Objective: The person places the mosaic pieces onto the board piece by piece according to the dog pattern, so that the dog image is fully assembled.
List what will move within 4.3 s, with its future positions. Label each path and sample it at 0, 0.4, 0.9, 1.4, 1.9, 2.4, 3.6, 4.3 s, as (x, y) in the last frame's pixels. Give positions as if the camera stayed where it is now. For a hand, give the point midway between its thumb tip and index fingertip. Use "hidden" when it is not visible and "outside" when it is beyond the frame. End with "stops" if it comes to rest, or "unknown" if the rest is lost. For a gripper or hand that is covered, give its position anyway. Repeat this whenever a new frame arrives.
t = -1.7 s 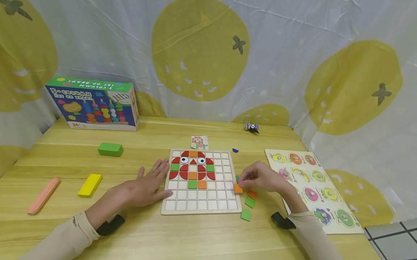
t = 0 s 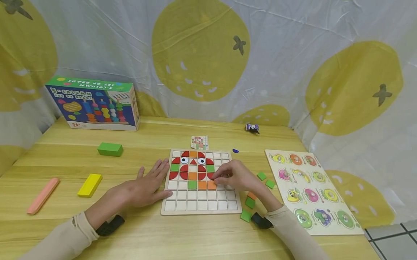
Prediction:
teal quarter-circle tile: (239, 180) (239, 180) (239, 180) (239, 180) (239, 180) (243, 176) (222, 183) (221, 182)
right hand: (210, 182) (224, 177) (243, 176) (236, 182) (236, 182) (240, 179) (217, 181) (217, 183)

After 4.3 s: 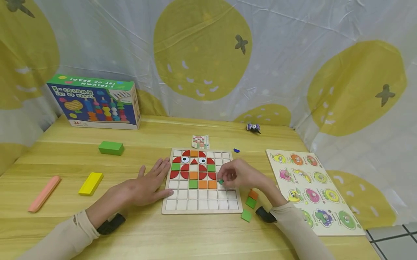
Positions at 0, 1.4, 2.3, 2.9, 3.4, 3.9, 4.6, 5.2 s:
blue semicircle tile: (237, 150) (237, 150) (236, 150) (236, 157) (235, 162) (232, 184) stops
right hand: (218, 183) (219, 188) (233, 151) (233, 155) (232, 164) (228, 183) (226, 188) (237, 184)

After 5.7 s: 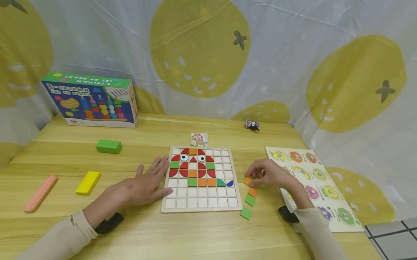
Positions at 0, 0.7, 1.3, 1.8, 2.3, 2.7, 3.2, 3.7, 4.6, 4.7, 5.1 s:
green square tile: hidden (257, 172) (251, 170) (199, 186) (193, 191) stops
orange square tile: (248, 181) (248, 181) (248, 181) (248, 181) (248, 181) (248, 181) (248, 181) (249, 182) (235, 184) (228, 185) (207, 191)
right hand: (244, 183) (251, 174) (242, 174) (194, 186) (188, 190) (206, 183) (240, 181) (245, 183) (231, 181) (223, 184) (202, 190)

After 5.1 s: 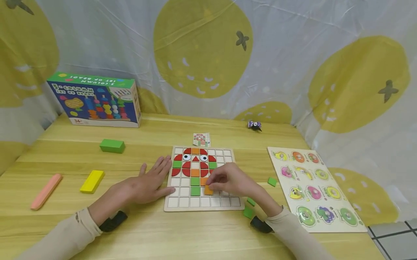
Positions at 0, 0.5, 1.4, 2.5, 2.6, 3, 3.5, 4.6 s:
orange square tile: (256, 193) (256, 193) (256, 193) (255, 190) (255, 189) (251, 182) (226, 188) (215, 191)
right hand: (204, 189) (199, 190) (212, 187) (251, 193) (251, 192) (244, 187) (221, 187) (221, 194)

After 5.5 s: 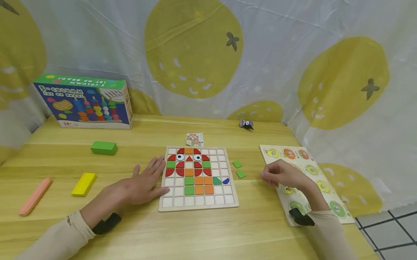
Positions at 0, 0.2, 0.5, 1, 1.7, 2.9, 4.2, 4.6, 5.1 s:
green square tile: hidden hidden hidden (251, 170) (222, 183) (218, 190) stops
green square tile: (238, 165) (238, 165) (238, 165) (238, 165) hidden hidden (237, 164) (204, 182) (189, 200)
right hand: (258, 180) (251, 180) (246, 171) (249, 172) (221, 181) (227, 165) (234, 163) (202, 178) (185, 198)

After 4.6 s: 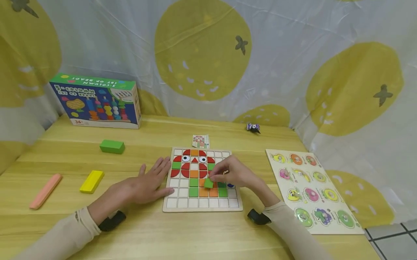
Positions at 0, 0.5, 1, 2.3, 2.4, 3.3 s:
green square tile: (208, 183) (193, 202) stops
green square tile: (246, 178) (246, 178) (246, 178) (246, 178) (246, 178) (226, 200)
right hand: (206, 180) (189, 199) (191, 201) (244, 179) (245, 179) (224, 197)

